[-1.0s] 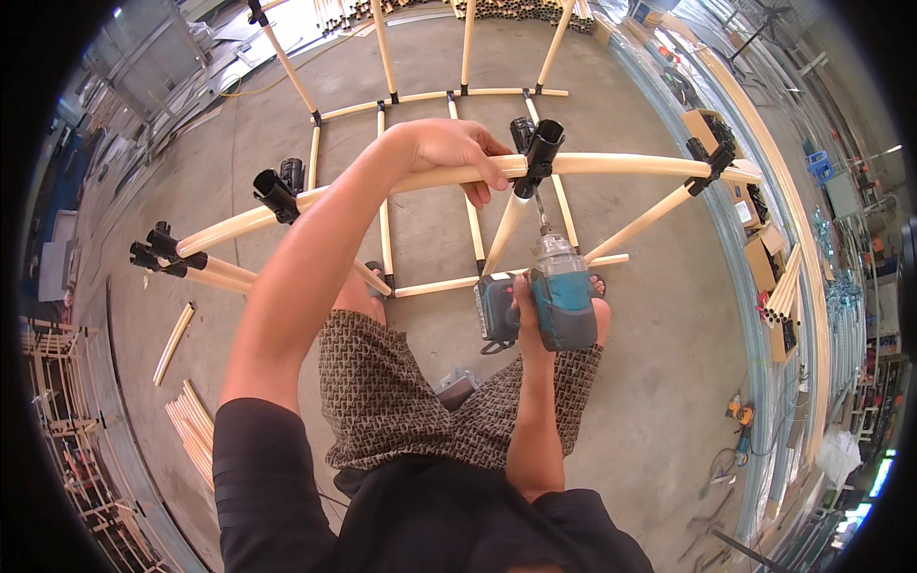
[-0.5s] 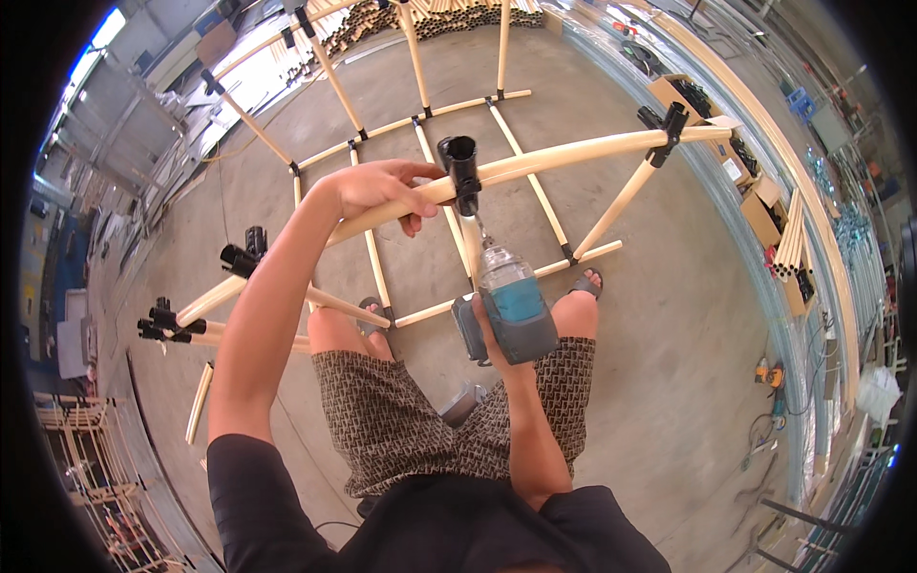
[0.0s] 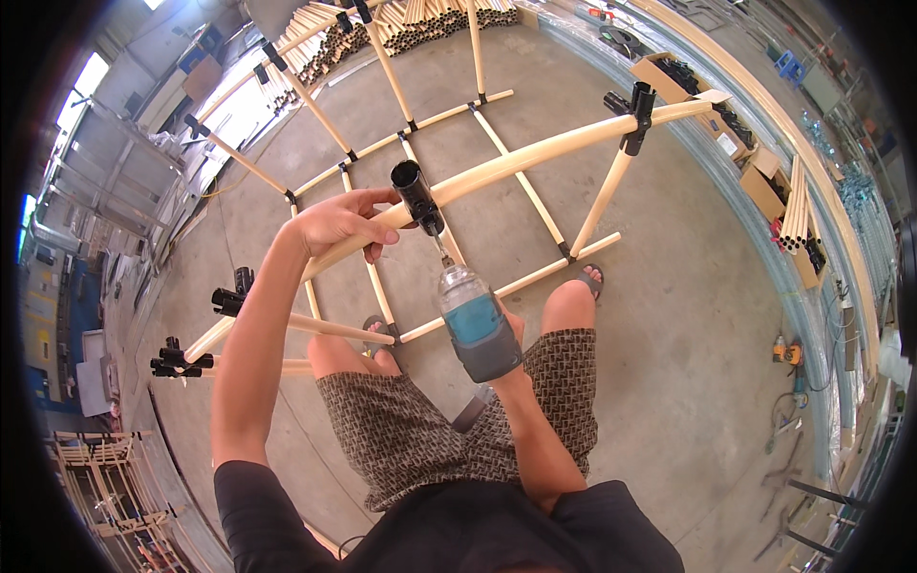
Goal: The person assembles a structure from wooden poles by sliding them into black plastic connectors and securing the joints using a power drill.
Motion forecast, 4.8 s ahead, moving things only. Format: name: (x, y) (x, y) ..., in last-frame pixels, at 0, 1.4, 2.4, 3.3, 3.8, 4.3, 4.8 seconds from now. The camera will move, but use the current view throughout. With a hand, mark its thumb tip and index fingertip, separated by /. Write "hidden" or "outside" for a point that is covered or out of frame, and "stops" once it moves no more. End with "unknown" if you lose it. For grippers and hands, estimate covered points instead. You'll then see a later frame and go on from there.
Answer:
teal cordless power drill: (476, 324) (481, 326) (615, 276) (628, 239) (653, 231) (653, 230) (637, 246)
wooden pole frame with black connectors: (387, 229) (392, 216) (460, 176) (471, 186) (456, 198) (445, 202) (465, 188)
left hand: (398, 238)/(406, 206) (419, 218)/(425, 188) (450, 157)/(434, 138) (600, 151)/(600, 118) (604, 151)/(601, 120) (604, 151)/(596, 112) (609, 148)/(586, 139)
right hand: (453, 322)/(462, 294) (441, 334)/(454, 304) (585, 273)/(589, 261) (606, 252)/(609, 252) (626, 231)/(626, 239) (628, 228)/(630, 230) (618, 246)/(618, 241)

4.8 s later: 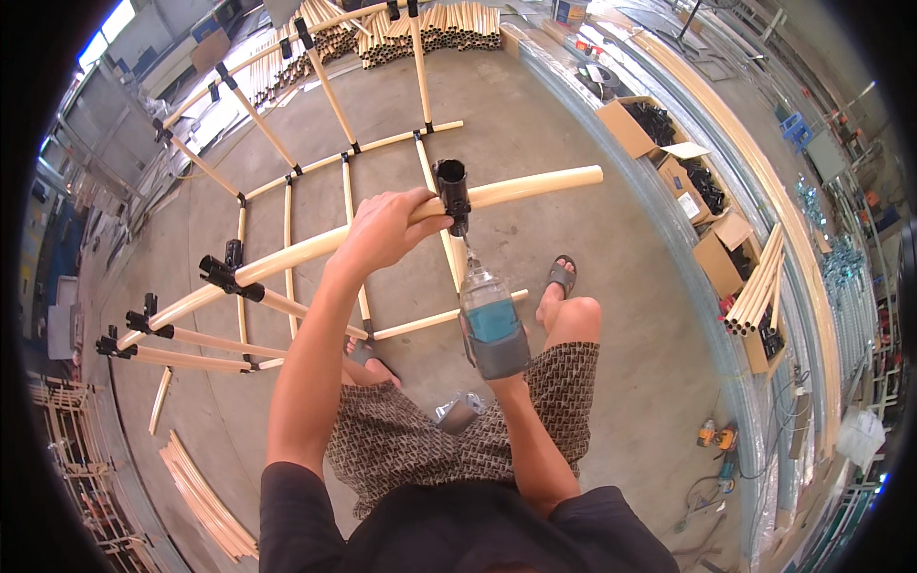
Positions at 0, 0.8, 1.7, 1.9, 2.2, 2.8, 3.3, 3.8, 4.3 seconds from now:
teal cordless power drill: (491, 324) (468, 330) (626, 304) (667, 243) (702, 146) (632, 92) (556, 55) (530, 60) (519, 61)
wooden pole frame with black connectors: (322, 244) (337, 228) (385, 194) (385, 194) (399, 176) (377, 182) (374, 174) (382, 154) (373, 166)
left hand: (449, 221)/(434, 207) (429, 221)/(407, 220) (417, 238)/(376, 240) (465, 221)/(458, 221) (441, 200)/(454, 209) (417, 315)/(426, 330) (450, 318)/(463, 331) (535, 266)/(543, 281) (514, 253)/(523, 265)
right hand: (466, 321)/(471, 315) (441, 339)/(463, 314) (611, 302)/(594, 274) (646, 236)/(636, 221) (693, 140)/(683, 142) (621, 93)/(623, 92) (549, 61)/(549, 57) (521, 64)/(524, 64) (511, 64)/(513, 61)

